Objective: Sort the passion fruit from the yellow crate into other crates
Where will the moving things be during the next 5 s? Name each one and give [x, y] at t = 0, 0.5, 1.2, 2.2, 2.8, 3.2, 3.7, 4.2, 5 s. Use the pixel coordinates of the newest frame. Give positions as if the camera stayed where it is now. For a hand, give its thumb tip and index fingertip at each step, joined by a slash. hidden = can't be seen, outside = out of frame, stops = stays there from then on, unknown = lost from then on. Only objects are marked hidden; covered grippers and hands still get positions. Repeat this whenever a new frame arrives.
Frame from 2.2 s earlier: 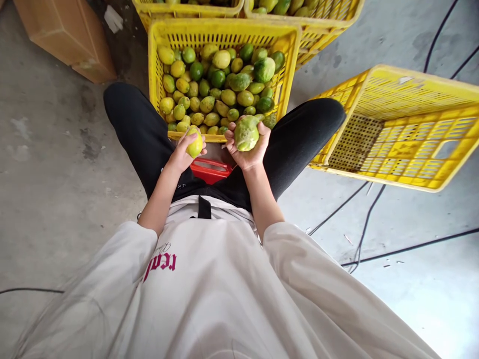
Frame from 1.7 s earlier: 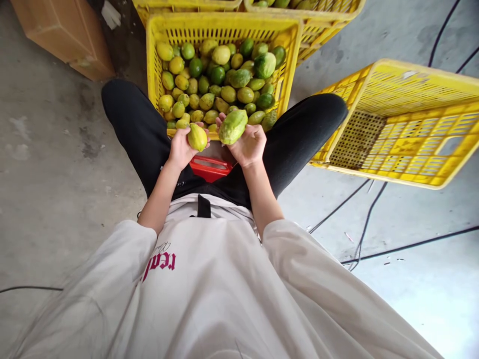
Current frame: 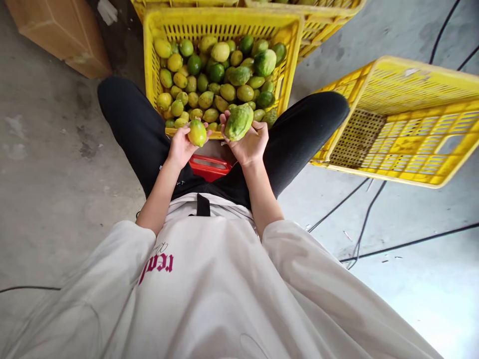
large bumpy green fruit: [239, 122] [238, 122] [234, 124] [232, 127] [231, 127] [236, 130] [236, 129] [236, 131] [231, 127]
left hand: [190, 126]/[197, 120] [184, 121]/[193, 121] [194, 120]/[197, 123] [180, 121]/[192, 113] [198, 126]/[197, 120] [200, 125]/[201, 121] [204, 128]/[199, 124] [208, 133]/[196, 126] [202, 125]/[198, 122]
right hand: [256, 110]/[241, 107] [252, 109]/[238, 111] [241, 113]/[236, 109] [244, 113]/[235, 112] [242, 114]/[233, 110] [249, 113]/[237, 110] [250, 110]/[237, 112] [243, 109]/[234, 116] [241, 111]/[231, 113]

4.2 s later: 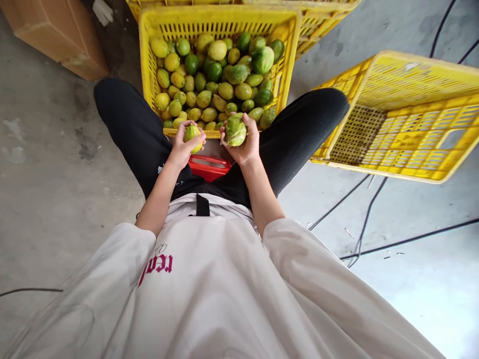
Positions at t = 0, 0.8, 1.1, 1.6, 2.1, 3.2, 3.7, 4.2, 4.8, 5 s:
large bumpy green fruit: [235, 131] [232, 126] [226, 134] [234, 122] [242, 126] [239, 124] [232, 129] [234, 127] [239, 125] [233, 128]
left hand: [206, 133]/[195, 126] [201, 125]/[197, 122] [197, 121]/[193, 121] [194, 117]/[200, 115] [202, 127]/[199, 124] [194, 117]/[196, 122] [176, 116]/[187, 118] [183, 117]/[187, 122] [193, 117]/[194, 117] [187, 113]/[191, 114]
right hand: [242, 108]/[233, 115] [240, 110]/[229, 112] [222, 123]/[224, 119] [245, 109]/[235, 111] [252, 108]/[239, 114] [252, 109]/[241, 111] [237, 115]/[234, 113] [242, 112]/[235, 114] [246, 110]/[240, 111] [237, 114]/[235, 112]

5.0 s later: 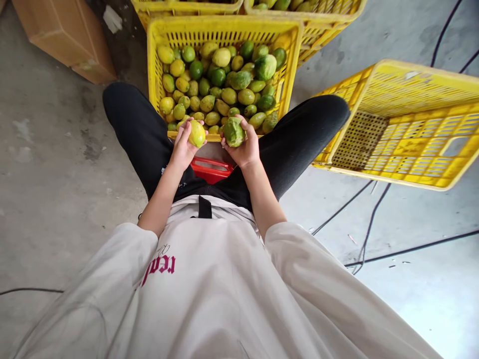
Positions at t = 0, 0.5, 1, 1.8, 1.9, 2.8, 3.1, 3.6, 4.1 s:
smooth yellow fruit: [196, 134] [190, 144] [190, 147] [224, 70] outside hidden hidden hidden hidden
large bumpy green fruit: [234, 132] [236, 139] outside outside stops
left hand: [190, 117]/[194, 118] [188, 127]/[187, 132] [189, 133]/[188, 136] [207, 54]/[218, 55] outside [220, 138]/[212, 139] [218, 146]/[212, 142] [215, 146]/[212, 143] [214, 146]/[215, 138]
right hand: [239, 118]/[238, 116] [240, 132]/[242, 129] outside [267, 96]/[267, 87] [265, 106]/[268, 97] [255, 104]/[258, 102] [254, 113]/[265, 104] [252, 118]/[258, 110] unknown

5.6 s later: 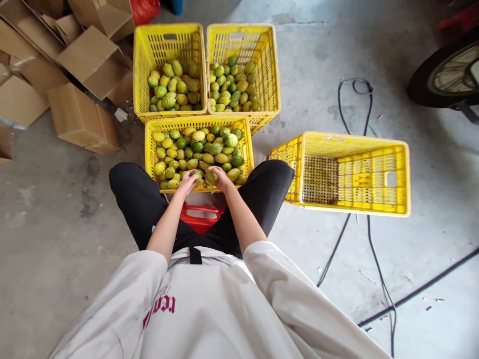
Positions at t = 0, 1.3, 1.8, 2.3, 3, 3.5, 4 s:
small green fruit: [197, 176] [182, 182] [184, 184] [182, 179] [183, 179] [184, 181] [191, 171]
large oblong yellow-green fruit: [212, 177] [208, 181] [213, 180] [208, 172] [212, 174] [218, 173] [218, 164]
left hand: [201, 175]/[196, 171] [175, 170]/[186, 178] [178, 167]/[186, 177] [179, 165]/[186, 171] [175, 165]/[185, 173] [179, 169]/[186, 175] [176, 167]/[188, 152]
right hand: [206, 168]/[209, 167] [207, 162]/[203, 168] [215, 162]/[206, 160] [215, 162]/[202, 155] [217, 159]/[209, 156] [217, 157]/[210, 152] [228, 159]/[221, 145]

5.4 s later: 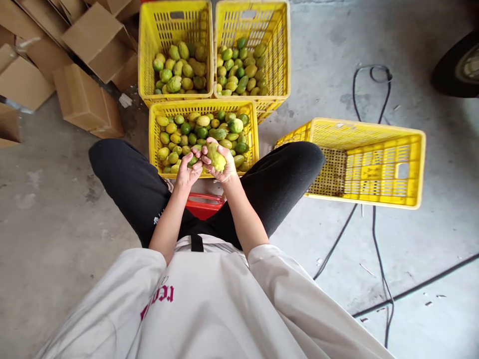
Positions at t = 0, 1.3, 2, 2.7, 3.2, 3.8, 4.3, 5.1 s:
large oblong yellow-green fruit: [217, 157] [219, 142] [217, 145] [215, 158] [226, 151] [220, 149] [222, 153] [222, 144]
left hand: [190, 152]/[192, 154] [184, 146]/[192, 137] [181, 146]/[191, 139] [193, 149]/[193, 152] [183, 148]/[190, 149] [188, 143]/[196, 146] [191, 147]/[194, 149] [182, 145]/[190, 142]
right hand: [213, 138]/[210, 141] [224, 142]/[222, 131] [224, 139]/[223, 132] [212, 147]/[214, 144] [233, 138]/[221, 135] [228, 138]/[220, 135] [224, 144]/[221, 138] [229, 139]/[220, 140]

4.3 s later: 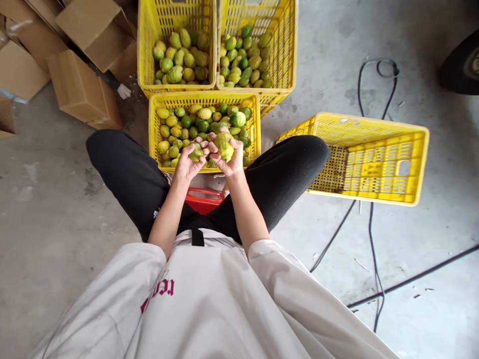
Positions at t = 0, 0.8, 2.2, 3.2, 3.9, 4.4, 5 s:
small green fruit: [196, 153] [188, 149] [192, 148] [195, 143] [191, 150] [194, 152] [188, 137]
large oblong yellow-green fruit: [224, 146] [224, 137] [214, 139] [216, 141] [212, 147] [208, 146] [217, 136]
left hand: [192, 139]/[195, 142] [182, 137]/[191, 134] [185, 138]/[192, 136] [182, 136]/[193, 128] [188, 140]/[194, 140] [195, 146]/[196, 139] [180, 131]/[186, 126]
right hand: [226, 137]/[223, 131] [231, 132]/[222, 132] [211, 134]/[213, 130] [221, 125]/[213, 126] [212, 133]/[215, 135] [208, 133]/[208, 138] [223, 128]/[216, 127]

